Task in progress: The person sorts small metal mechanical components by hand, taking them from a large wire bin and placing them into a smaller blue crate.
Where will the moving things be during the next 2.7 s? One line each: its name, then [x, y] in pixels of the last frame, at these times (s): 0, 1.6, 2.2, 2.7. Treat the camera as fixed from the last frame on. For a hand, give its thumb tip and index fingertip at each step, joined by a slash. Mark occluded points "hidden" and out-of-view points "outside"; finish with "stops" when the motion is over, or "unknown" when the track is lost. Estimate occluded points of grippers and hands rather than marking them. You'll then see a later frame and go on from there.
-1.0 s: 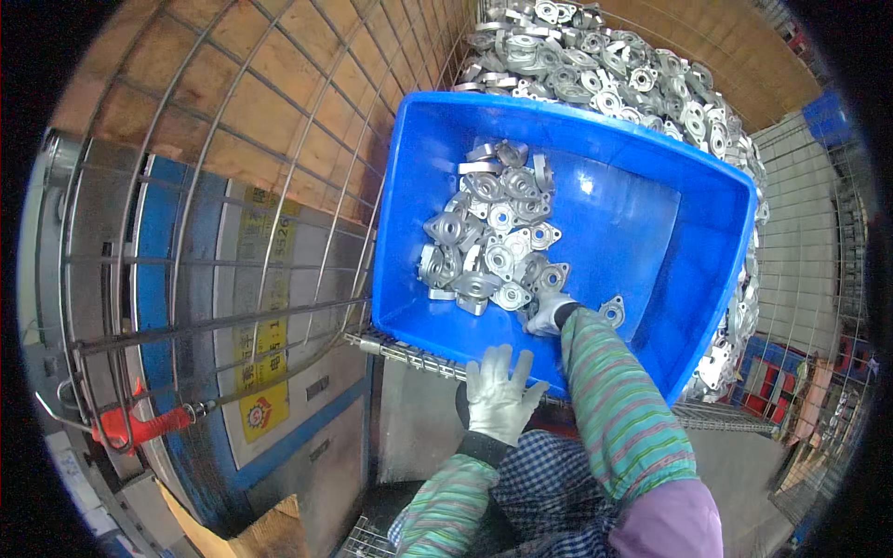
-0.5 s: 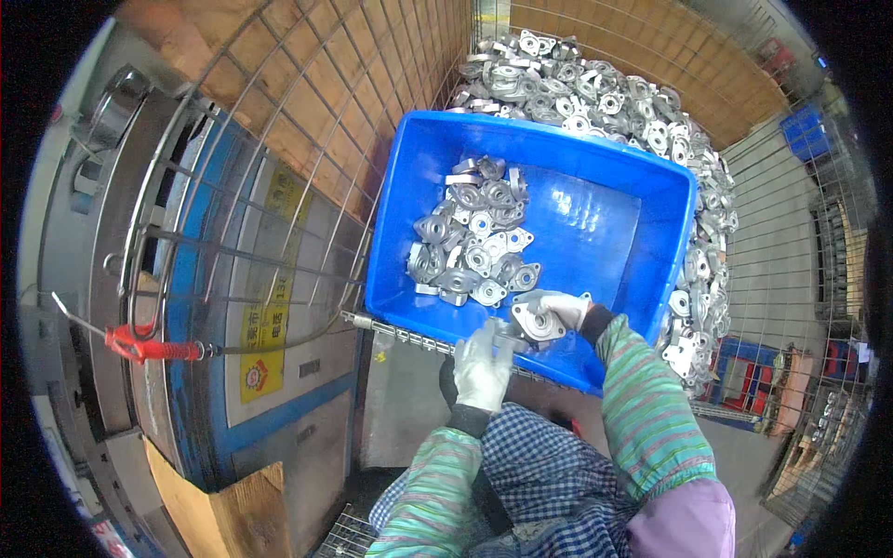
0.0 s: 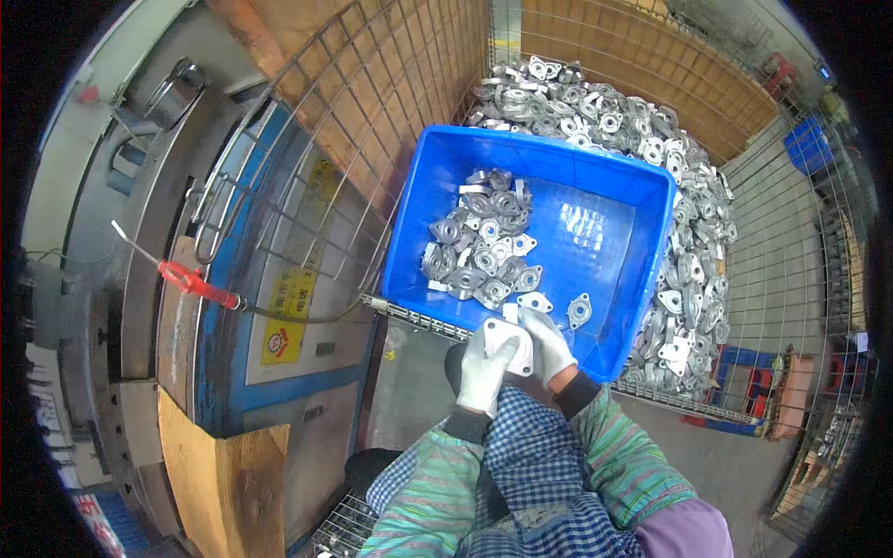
bunch of silver metal flange housings: [509, 343] [506, 406] [595, 369] [674, 348]
left hand: [513, 342]/[500, 326] [516, 421]/[458, 388] [495, 405]/[468, 377] [512, 402]/[494, 377]
right hand: [525, 314]/[512, 309] [536, 382]/[504, 371] [638, 342]/[596, 334] [702, 346]/[686, 329]

